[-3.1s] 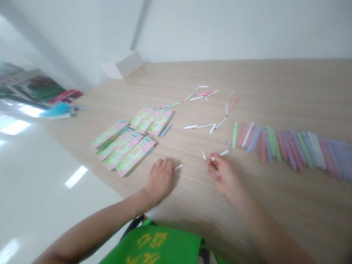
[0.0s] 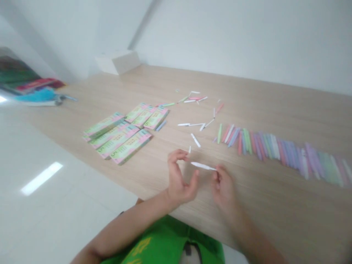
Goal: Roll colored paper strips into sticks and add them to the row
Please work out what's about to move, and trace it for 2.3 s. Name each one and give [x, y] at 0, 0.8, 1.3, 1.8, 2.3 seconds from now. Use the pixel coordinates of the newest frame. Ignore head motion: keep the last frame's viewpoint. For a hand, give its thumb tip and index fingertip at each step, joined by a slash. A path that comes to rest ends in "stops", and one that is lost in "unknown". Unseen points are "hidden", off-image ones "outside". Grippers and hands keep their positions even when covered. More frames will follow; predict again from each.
thin white pen refill: [208, 168] [199, 171] [199, 181] [186, 180] [189, 184]
white tapered pen grip: [197, 164] [187, 171] [186, 172] [174, 171] [177, 174]
left hand: [197, 174]/[188, 159] [190, 172]/[187, 168] [188, 168]/[188, 161] [172, 164]/[176, 164] [174, 169]/[181, 168]
right hand: [216, 164]/[219, 170] [214, 169]/[208, 170] [208, 188]/[206, 186] [198, 192]/[192, 186] [199, 196]/[194, 192]

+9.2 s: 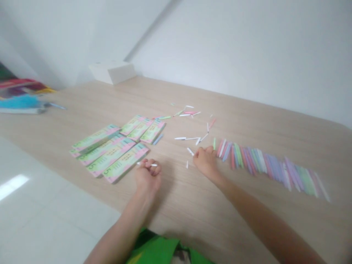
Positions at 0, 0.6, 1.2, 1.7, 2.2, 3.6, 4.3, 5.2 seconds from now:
thin white pen refill: [152, 165] [171, 166] [172, 170] [193, 168] [193, 168] [193, 168] [193, 168] [196, 181]
white tapered pen grip: [141, 164] [158, 164] [158, 176] [171, 164] [168, 140] [169, 151] stops
left hand: [150, 160]/[145, 162] [164, 162]/[163, 163] [172, 171]/[170, 175] [173, 162]/[172, 167] [165, 141]/[163, 133] [115, 189]/[145, 170] [184, 167]/[184, 169] [191, 172]/[186, 172]
right hand: [197, 154]/[197, 154] [180, 168]/[178, 166] [173, 161]/[176, 169] [193, 140]/[188, 143] [197, 168]/[200, 177] [232, 195]/[216, 190] [201, 191]/[196, 195] [207, 190]/[205, 182]

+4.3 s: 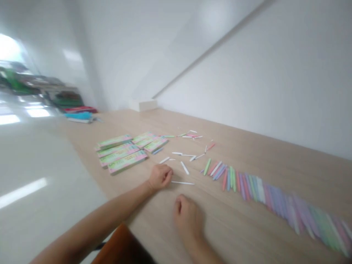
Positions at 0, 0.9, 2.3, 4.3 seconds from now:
thin white pen refill: [183, 183] [183, 195] [174, 203] [175, 200]
left hand: [170, 172]/[171, 176] [176, 180]/[173, 180] [168, 171]/[168, 175] [171, 181]/[169, 185]
right hand: [182, 200]/[177, 205] [187, 199]/[188, 194] [183, 213]/[186, 215] [177, 201]/[175, 203]

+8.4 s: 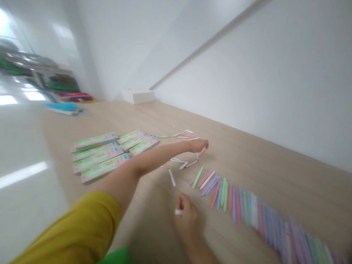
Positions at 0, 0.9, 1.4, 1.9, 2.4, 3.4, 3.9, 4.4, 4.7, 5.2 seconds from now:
white pen barrel: [179, 212] [163, 199] [169, 194] [181, 192] [170, 191] [184, 196] [168, 202] [170, 195] [170, 199] [173, 196]
small white pen plunger: hidden hidden [164, 173] [164, 172] [167, 175] [181, 185] [164, 191] [164, 187] [167, 187] [170, 185]
left hand: [206, 150]/[207, 146] [165, 174]/[166, 174] [167, 170]/[168, 170] [165, 167]/[164, 170] [166, 174]/[166, 174] [160, 179]/[161, 176] [164, 186]/[167, 188] [161, 184]/[166, 190] [156, 182]/[159, 188] [162, 185]/[161, 190]
right hand: [184, 202]/[179, 199] [166, 193]/[164, 191] [169, 192]/[166, 188] [177, 187]/[175, 186] [172, 190]/[174, 182] [179, 186]/[175, 191] [169, 200]/[164, 194] [168, 189]/[165, 193] [168, 191]/[165, 195] [170, 189]/[167, 191]

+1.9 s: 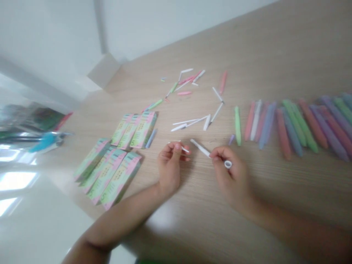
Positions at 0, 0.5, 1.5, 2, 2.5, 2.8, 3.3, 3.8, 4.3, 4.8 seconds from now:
white pen barrel: [227, 164] [209, 166] [236, 168] [213, 181] [213, 173] [215, 178] [217, 173] [214, 180] [213, 181] [207, 186]
small white pen plunger: [185, 150] [192, 153] [222, 154] [200, 170] [198, 168] [201, 165] [203, 161] [200, 166] [199, 168] [193, 173]
left hand: [182, 144]/[183, 147] [189, 153]/[190, 151] [186, 162]/[185, 156] [196, 167]/[201, 164] [191, 168]/[203, 173] [183, 169]/[192, 173] [194, 171]/[196, 175] [194, 173]/[195, 177] [187, 154]/[195, 160] [191, 165]/[205, 163]
right hand: [216, 158]/[211, 159] [210, 163]/[206, 152] [221, 158]/[215, 165] [214, 177]/[203, 174] [205, 169]/[203, 172] [206, 171]/[205, 173] [207, 168]/[205, 169] [205, 172]/[201, 171] [204, 173]/[199, 172] [201, 171]/[202, 172]

